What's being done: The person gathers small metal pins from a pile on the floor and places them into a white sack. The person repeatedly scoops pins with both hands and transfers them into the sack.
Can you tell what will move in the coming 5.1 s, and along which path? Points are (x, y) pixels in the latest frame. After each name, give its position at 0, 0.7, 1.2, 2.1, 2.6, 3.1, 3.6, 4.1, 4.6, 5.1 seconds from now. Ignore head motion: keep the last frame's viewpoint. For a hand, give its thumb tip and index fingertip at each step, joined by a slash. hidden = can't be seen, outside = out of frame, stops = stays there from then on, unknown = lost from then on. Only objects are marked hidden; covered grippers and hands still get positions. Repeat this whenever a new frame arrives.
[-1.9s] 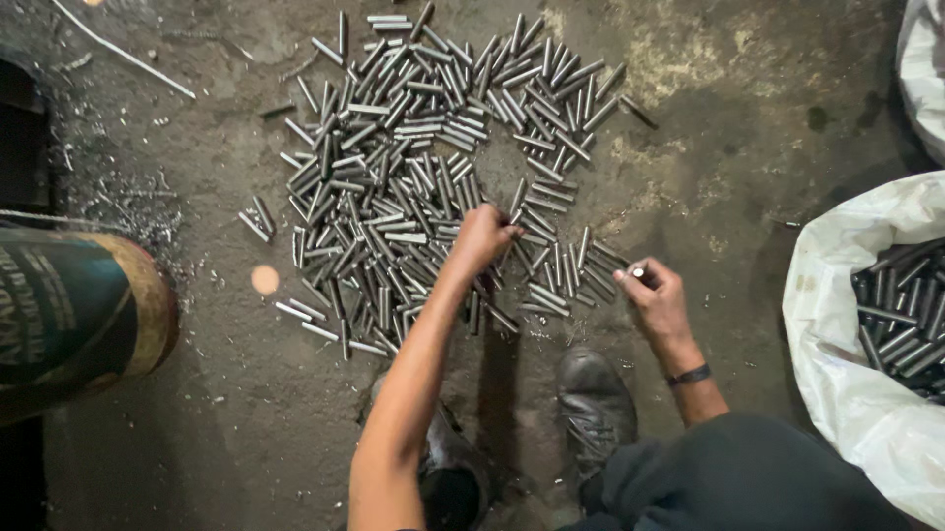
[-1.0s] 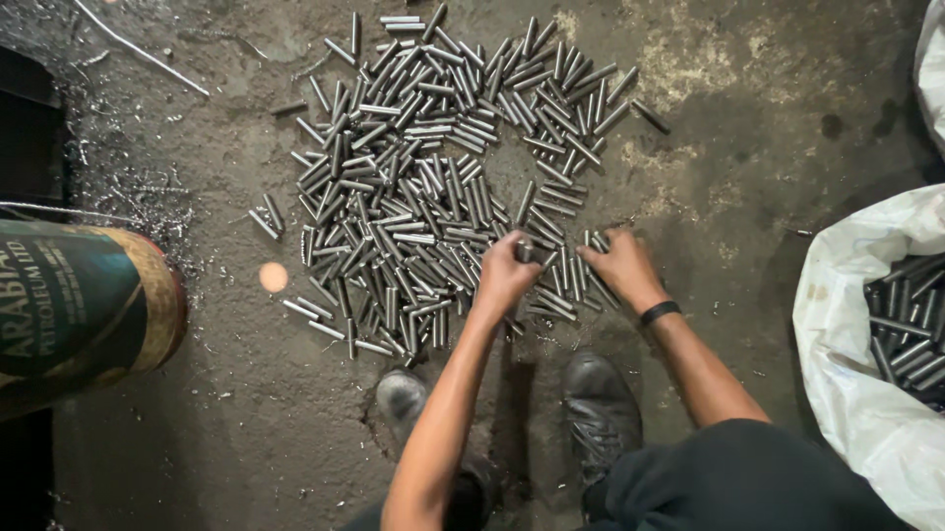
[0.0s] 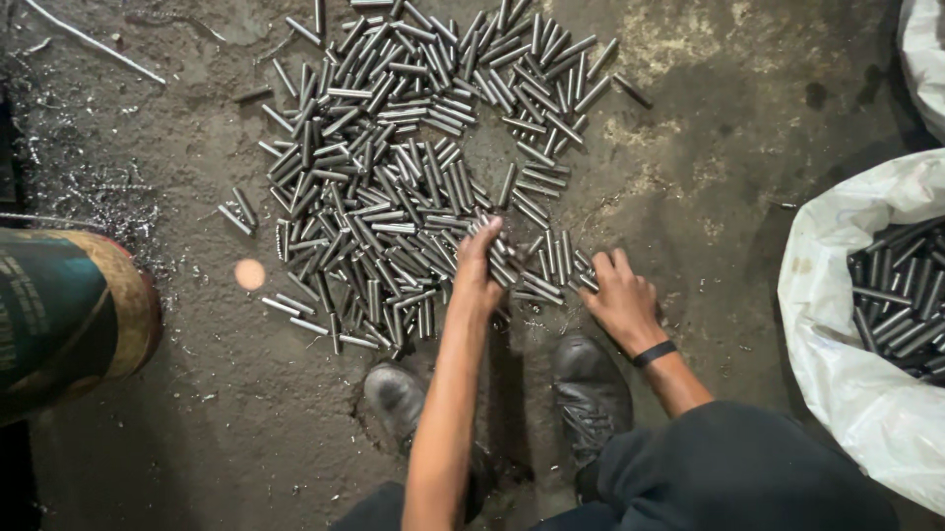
bunch of metal pins: (483, 230) (531, 288) (475, 253) (524, 246) (489, 235) (559, 251) (536, 261) (543, 251) (534, 246) hidden
bunch of metal pins: (598, 274) (635, 309) (565, 317) (532, 308) (536, 292) (580, 322) (596, 343) (618, 349) (620, 359) hidden
left hand: (511, 225)/(503, 226) (535, 311)/(557, 284) (501, 263)/(498, 243) (536, 256)/(525, 226) (513, 243)/(505, 230) (553, 277)/(581, 262) (539, 273)/(561, 258) (535, 263)/(562, 244) (553, 267)/(555, 240) (857, 273)/(868, 200)
right hand: (582, 291)/(597, 270) (629, 311)/(622, 289) (561, 327)/(567, 309) (535, 341)/(533, 333) (537, 301)/(544, 286) (578, 341)/(593, 326) (584, 358)/(588, 344) (599, 361)/(604, 359) (625, 355)/(613, 349) (901, 324)/(893, 341)

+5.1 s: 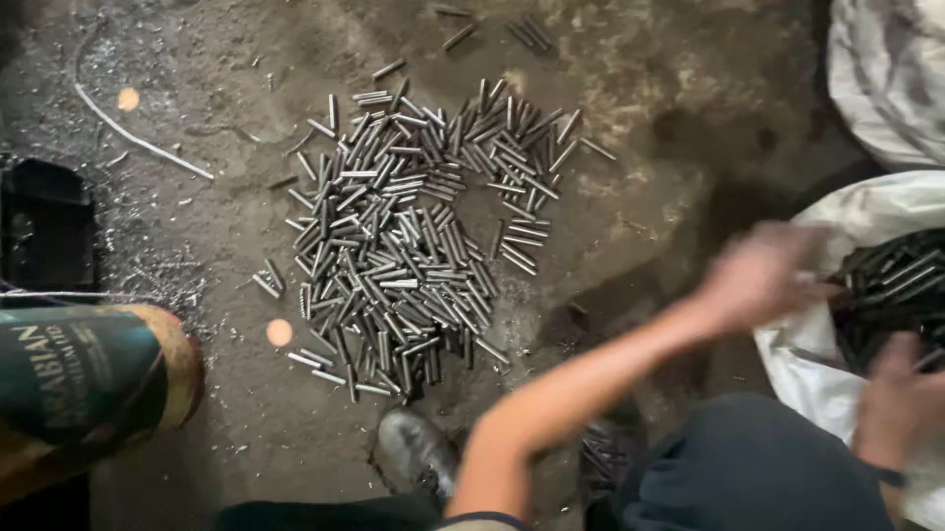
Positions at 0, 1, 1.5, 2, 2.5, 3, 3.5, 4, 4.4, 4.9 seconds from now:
bunch of metal pins: hidden hidden (479, 234) (469, 250) (424, 209) (440, 214) (452, 227) (448, 196) (427, 208) (449, 215)
bunch of metal pins: hidden hidden (530, 234) (547, 250) (533, 227) (537, 277) (532, 291) (509, 240) (473, 251) (509, 261)
left hand: (828, 297)/(826, 229) (496, 182)/(502, 159) (478, 238)/(466, 238) (462, 255)/(470, 242) (434, 212)/(433, 206) (451, 231)/(446, 213) (454, 239)/(456, 211) (457, 212)/(441, 197) (436, 223)/(421, 206) (458, 233)/(447, 219)
right hand: (895, 344)/(894, 362) (686, 340)/(665, 312) (525, 253)/(525, 235) (535, 250)/(544, 257) (525, 238)/(536, 226) (535, 254)/(527, 265) (527, 271)/(528, 278) (493, 245)/(508, 242) (476, 264)/(470, 255) (490, 269)/(492, 263)

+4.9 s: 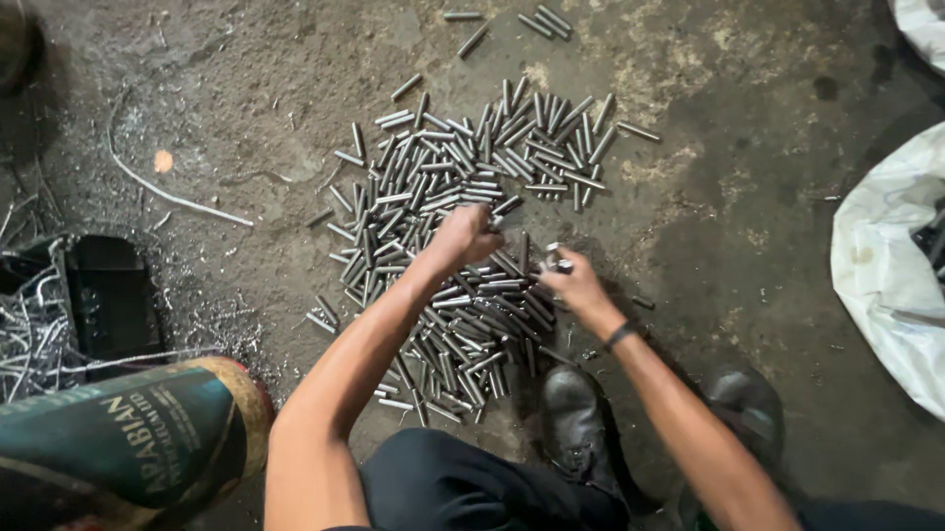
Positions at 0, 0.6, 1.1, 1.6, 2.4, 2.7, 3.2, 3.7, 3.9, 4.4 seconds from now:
bunch of metal pins: (489, 224) outside hidden hidden hidden hidden hidden hidden hidden hidden
bunch of metal pins: (557, 261) outside hidden hidden hidden hidden hidden hidden hidden hidden
bunch of metal pins: hidden hidden hidden hidden (535, 241) (523, 221) (546, 238) (561, 278) (549, 269) (525, 196)
bunch of metal pins: hidden hidden hidden hidden (584, 261) (601, 248) (578, 194) (635, 242) (644, 259) (577, 248)
left hand: (501, 241)/(486, 228) outside (529, 167)/(539, 104) (546, 235)/(553, 190) (540, 252)/(541, 235) (534, 223)/(534, 204) (567, 243)/(554, 243) (564, 285)/(573, 276) (552, 274)/(557, 263) (549, 198)/(539, 193)
right hand: (539, 272)/(540, 265) outside (564, 148)/(558, 100) (561, 232)/(563, 200) (574, 266)/(583, 261) (589, 247)/(587, 247) (561, 187)/(584, 181) (642, 216)/(632, 228) (617, 254)/(632, 270) (576, 250)/(592, 227)

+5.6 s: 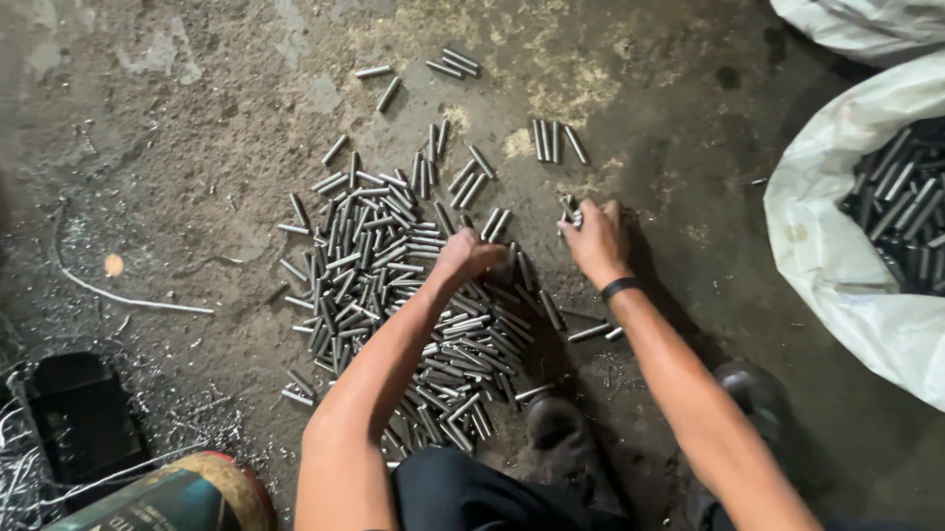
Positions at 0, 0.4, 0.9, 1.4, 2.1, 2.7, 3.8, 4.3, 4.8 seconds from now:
bunch of metal pins: (495, 261) (482, 220) (499, 230) (501, 257) (489, 300) (604, 251) hidden hidden hidden
bunch of metal pins: (571, 214) (561, 222) (628, 268) (598, 263) (616, 280) (739, 293) hidden hidden hidden
bunch of metal pins: hidden hidden hidden hidden hidden hidden (518, 273) (528, 279) (459, 295)
bunch of metal pins: hidden hidden hidden hidden hidden hidden (577, 307) (580, 296) (545, 299)
left hand: (507, 252)/(486, 255) (497, 226)/(484, 206) (498, 233)/(496, 196) (512, 255)/(506, 245) (499, 316)/(509, 288) (619, 276)/(607, 251) (539, 270)/(526, 256) (542, 265)/(534, 257) (464, 262)/(463, 268)
right hand: (560, 225)/(580, 212) (555, 237)/(565, 228) (605, 263)/(612, 260) (577, 272)/(590, 274) (596, 293)/(602, 292) (724, 316)/(713, 301) (564, 327)/(563, 296) (569, 276)/(565, 279) (532, 303)/(551, 299)

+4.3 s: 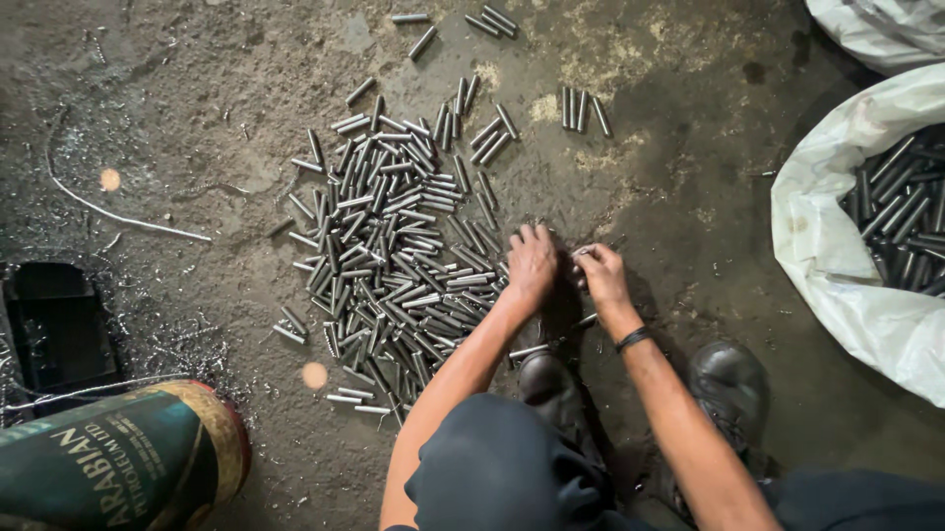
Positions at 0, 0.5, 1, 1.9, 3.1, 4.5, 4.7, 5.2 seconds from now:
bunch of metal pins: (534, 245) (466, 250) (493, 230) (426, 292) (449, 303) (459, 320) (458, 377) (461, 360)
bunch of metal pins: (582, 268) (547, 269) (556, 293) (497, 216) (517, 286) (559, 285) (574, 324) (519, 343)
left hand: (550, 232)/(544, 224) (476, 218)/(473, 225) (509, 228)/(477, 220) (453, 279)/(449, 286) (463, 300)/(461, 296) (453, 310)/(457, 301) (440, 367)/(438, 340) (440, 348)/(433, 327)
right hand: (574, 248)/(570, 251) (535, 271)/(553, 270) (548, 267)/(550, 286) (491, 232)/(509, 212) (528, 300)/(521, 284) (567, 299)/(563, 288) (587, 328)/(584, 321) (541, 357)/(522, 337)

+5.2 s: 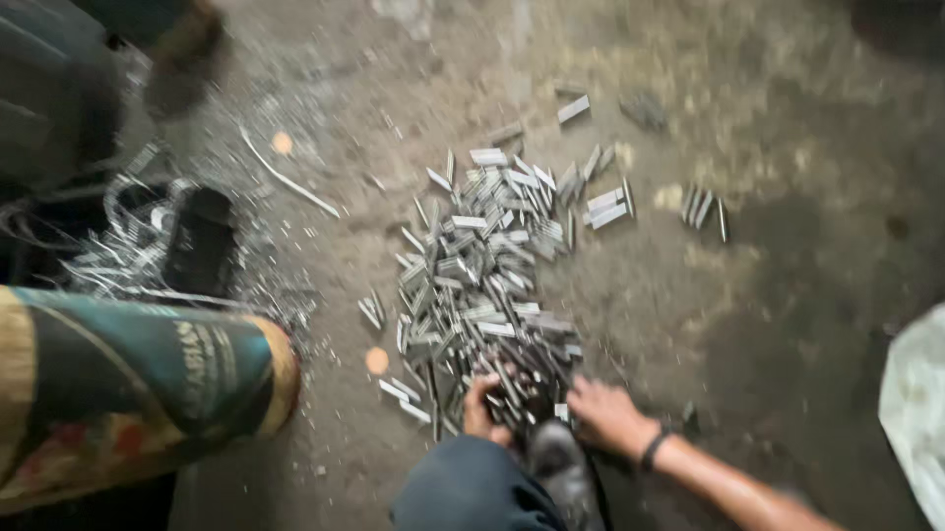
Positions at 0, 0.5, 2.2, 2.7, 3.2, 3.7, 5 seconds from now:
bunch of metal pins: (509, 398) (569, 342) hidden hidden hidden hidden (524, 421)
bunch of metal pins: (569, 406) (607, 408) hidden hidden hidden hidden hidden
left hand: (495, 379)/(495, 357) (577, 330)/(580, 301) (443, 344)/(420, 343) (386, 355)/(383, 348) (416, 353)/(406, 348) (664, 517)/(632, 464) (492, 408)/(507, 393)
right hand: (586, 428)/(573, 401) (628, 439)/(623, 414) unknown

